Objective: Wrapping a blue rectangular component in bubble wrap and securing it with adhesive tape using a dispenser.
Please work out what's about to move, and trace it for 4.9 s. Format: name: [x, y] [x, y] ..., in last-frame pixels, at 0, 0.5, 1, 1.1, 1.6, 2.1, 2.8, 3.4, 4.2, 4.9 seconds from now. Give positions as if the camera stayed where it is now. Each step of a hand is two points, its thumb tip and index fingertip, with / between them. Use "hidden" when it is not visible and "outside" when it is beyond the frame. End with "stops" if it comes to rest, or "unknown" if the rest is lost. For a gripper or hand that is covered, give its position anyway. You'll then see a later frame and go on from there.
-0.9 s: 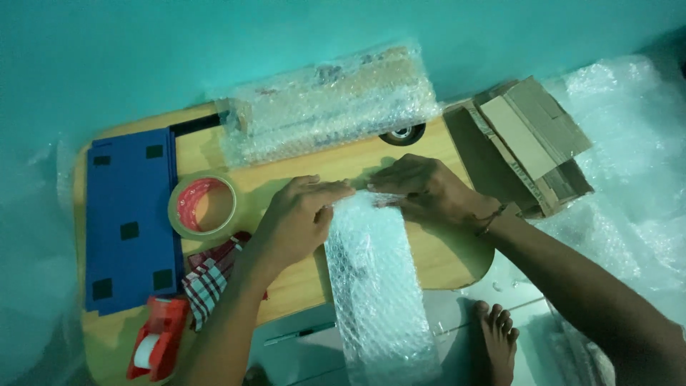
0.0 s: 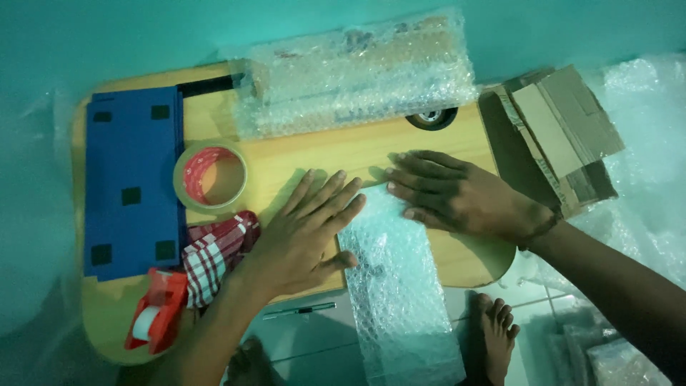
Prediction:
red tape dispenser: [156, 312] [156, 312] [156, 312] [156, 312] [156, 312] [260, 286] [392, 239] stops
left hand: [363, 267]/[367, 198] [362, 266]/[357, 197] [363, 269]/[370, 211] [359, 276]/[370, 219] [141, 294]/[108, 268] [274, 333]/[282, 267] [378, 252]/[383, 220] [373, 255]/[383, 207] [375, 250]/[380, 214] [378, 250]/[384, 214]
right hand: [408, 218]/[389, 192] [412, 238]/[387, 207] [412, 236]/[389, 204] [413, 236]/[390, 204] [420, 234]/[389, 204] [412, 235]/[391, 211] [425, 221]/[407, 173] [416, 270]/[415, 250] [443, 245]/[448, 248] [446, 244]/[460, 256]

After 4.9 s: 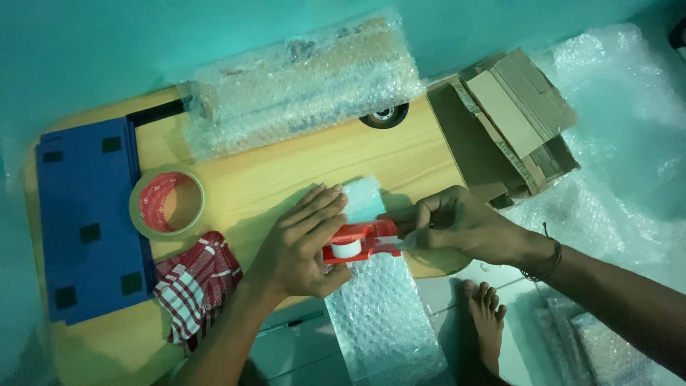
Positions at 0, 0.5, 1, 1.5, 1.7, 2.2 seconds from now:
left hand: [348, 257]/[349, 219] [346, 258]/[350, 220] [345, 256]/[349, 218] [347, 264]/[353, 218] [349, 268]/[356, 218] [349, 264]/[361, 209]

